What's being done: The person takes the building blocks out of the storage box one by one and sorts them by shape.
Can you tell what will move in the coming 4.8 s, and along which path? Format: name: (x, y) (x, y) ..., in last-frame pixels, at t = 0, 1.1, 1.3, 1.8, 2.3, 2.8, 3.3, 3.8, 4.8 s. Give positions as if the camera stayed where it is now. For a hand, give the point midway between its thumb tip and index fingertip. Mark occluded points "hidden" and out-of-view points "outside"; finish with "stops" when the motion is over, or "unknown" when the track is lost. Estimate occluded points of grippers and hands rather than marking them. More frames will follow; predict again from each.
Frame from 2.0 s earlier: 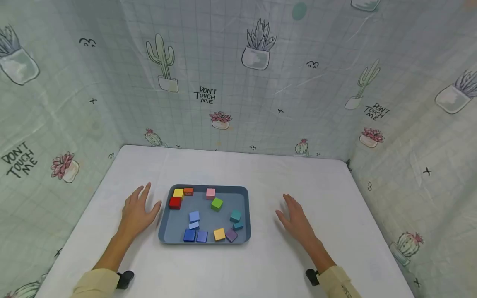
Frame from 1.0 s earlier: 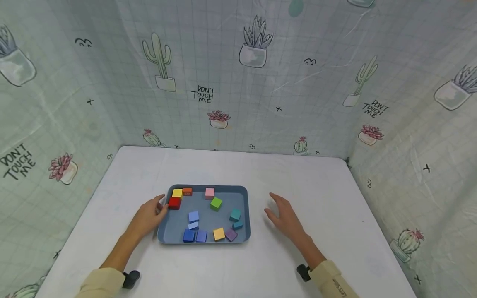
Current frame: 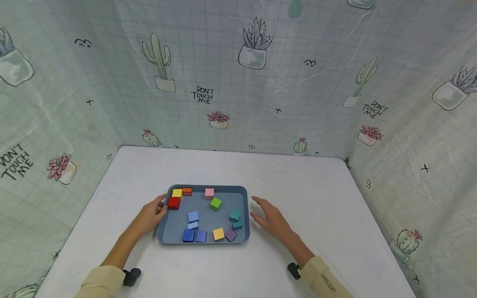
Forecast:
right hand: (250, 207) (242, 207) (239, 206) (236, 211) (235, 214) (235, 215) (235, 215) (235, 216) (238, 211)

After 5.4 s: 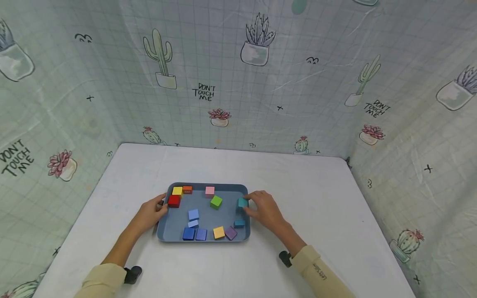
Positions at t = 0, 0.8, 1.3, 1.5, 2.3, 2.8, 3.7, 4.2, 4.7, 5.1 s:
teal cube block: (242, 204) (248, 197) (252, 197) stops
right hand: (243, 204) (249, 199) (253, 199) (255, 198) (255, 198) (255, 198) (254, 198) (254, 197) (245, 193) (234, 196)

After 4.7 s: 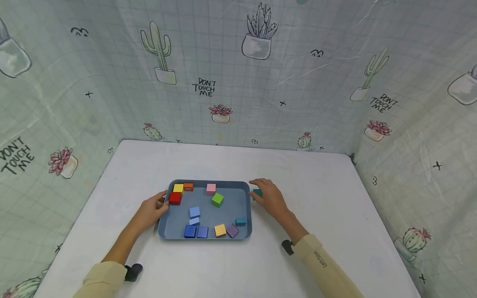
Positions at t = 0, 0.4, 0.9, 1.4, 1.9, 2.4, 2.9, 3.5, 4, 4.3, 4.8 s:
green cube block: (218, 199) (218, 199) (218, 199) (218, 199) (218, 199) (217, 199) (217, 200) (220, 199) (224, 196) (230, 193) (235, 191)
right hand: (248, 189) (237, 193) (228, 197) (221, 199) (219, 201) (216, 201) (216, 201) (218, 201) (224, 197) (229, 193) (234, 191)

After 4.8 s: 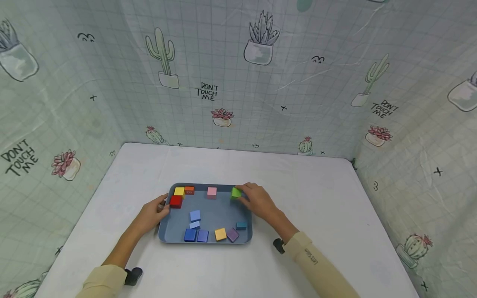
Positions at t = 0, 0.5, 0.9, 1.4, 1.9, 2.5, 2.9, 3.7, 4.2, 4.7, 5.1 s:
green cube block: (236, 194) (241, 192) (250, 190) (259, 187) (267, 185) (271, 193) (270, 197) stops
right hand: (235, 194) (240, 192) (249, 189) (260, 186) (268, 185) (272, 193) (271, 195) (270, 198) (269, 196) (263, 191) (259, 192)

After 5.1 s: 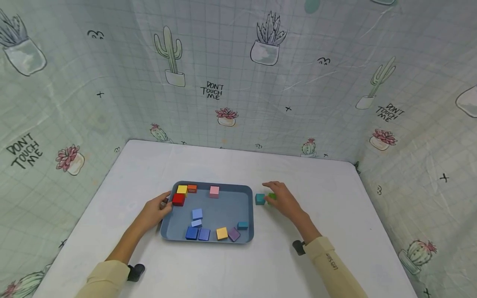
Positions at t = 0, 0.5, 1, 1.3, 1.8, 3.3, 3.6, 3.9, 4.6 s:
right hand: (262, 192) (256, 191) (251, 190) (246, 191) (239, 192) (232, 194) (227, 191) (223, 189) (217, 188)

